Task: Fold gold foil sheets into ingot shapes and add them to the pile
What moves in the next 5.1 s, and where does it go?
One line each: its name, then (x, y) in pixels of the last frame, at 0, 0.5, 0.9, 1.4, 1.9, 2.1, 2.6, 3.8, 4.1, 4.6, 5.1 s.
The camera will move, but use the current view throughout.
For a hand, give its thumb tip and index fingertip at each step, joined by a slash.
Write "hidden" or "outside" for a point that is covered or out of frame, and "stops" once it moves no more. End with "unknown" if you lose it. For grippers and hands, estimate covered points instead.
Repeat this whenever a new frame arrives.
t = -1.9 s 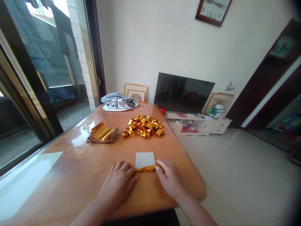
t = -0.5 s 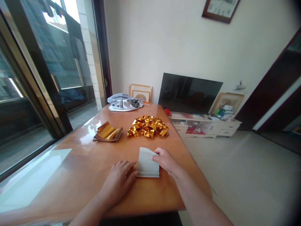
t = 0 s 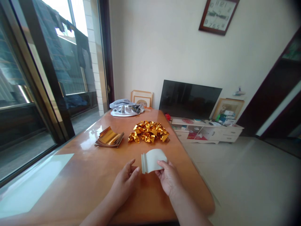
gold foil sheet with white backing: (153, 161) (153, 166) (150, 181) (147, 179) (146, 180) (144, 181) (144, 175) (145, 171) stops
left hand: (139, 168)/(135, 159) (143, 166)/(140, 158) (140, 173)/(144, 160) (138, 173)/(144, 165) (140, 172)/(145, 173) (140, 173)/(145, 176) (139, 166)/(140, 173) (140, 172)/(142, 173) (140, 172)/(142, 173) (141, 171)/(142, 175) (141, 172)/(142, 176)
right hand: (158, 161)/(161, 159) (160, 166)/(160, 166) (165, 174)/(162, 169) (161, 189)/(156, 185) (159, 189)/(155, 186) (159, 187)/(152, 182) (155, 177)/(157, 185) (152, 180)/(148, 177) (152, 178)/(149, 176) (153, 179)/(150, 175) (159, 171)/(156, 171)

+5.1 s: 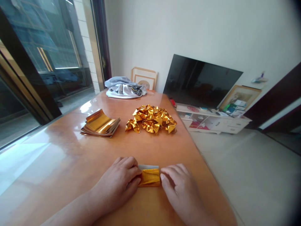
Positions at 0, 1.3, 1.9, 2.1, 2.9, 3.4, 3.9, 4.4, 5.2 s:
gold foil sheet with white backing: (149, 176) (135, 179) (137, 180) (144, 179) (146, 177) (149, 178) (153, 184) (149, 187) (149, 185)
left hand: (140, 178)/(141, 182) (135, 180)/(141, 171) (128, 185)/(138, 176) (127, 185)/(137, 180) (128, 180)/(132, 180) (136, 182)/(138, 182) (147, 199)/(153, 195) (161, 214)/(162, 213) (160, 203)/(161, 194)
right hand: (165, 177)/(161, 177) (142, 196)/(136, 183) (149, 188)/(142, 180) (159, 173)/(155, 165) (156, 160)/(154, 161) (158, 170)/(157, 169) (161, 171)/(159, 169) (160, 170)/(159, 169) (158, 161)/(158, 163)

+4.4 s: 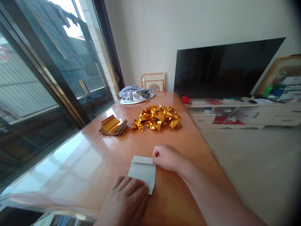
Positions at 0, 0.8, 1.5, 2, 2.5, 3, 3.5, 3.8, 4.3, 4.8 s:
left hand: (146, 196)/(150, 197) (145, 186)/(150, 180) (146, 182)/(151, 170) (146, 181)/(151, 168) (146, 181)/(151, 167) (146, 181)/(151, 168) (146, 181)/(149, 166) (145, 181)/(148, 167) (144, 182)/(147, 170) (145, 185)/(148, 165)
right hand: (156, 162)/(155, 161) (154, 154)/(155, 155) (152, 156)/(154, 156) (151, 154)/(152, 154) (151, 156)/(151, 152) (150, 157)/(148, 149) (151, 158)/(149, 151) (151, 159)/(149, 151) (152, 160)/(150, 152) (152, 160)/(150, 153)

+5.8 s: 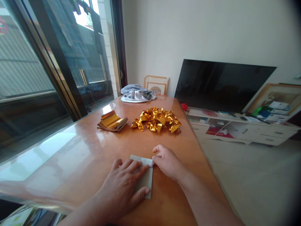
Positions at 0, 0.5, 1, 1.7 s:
right hand: (155, 160)/(152, 152) (156, 158)/(153, 151) (159, 155)/(157, 151) (155, 160)/(158, 160)

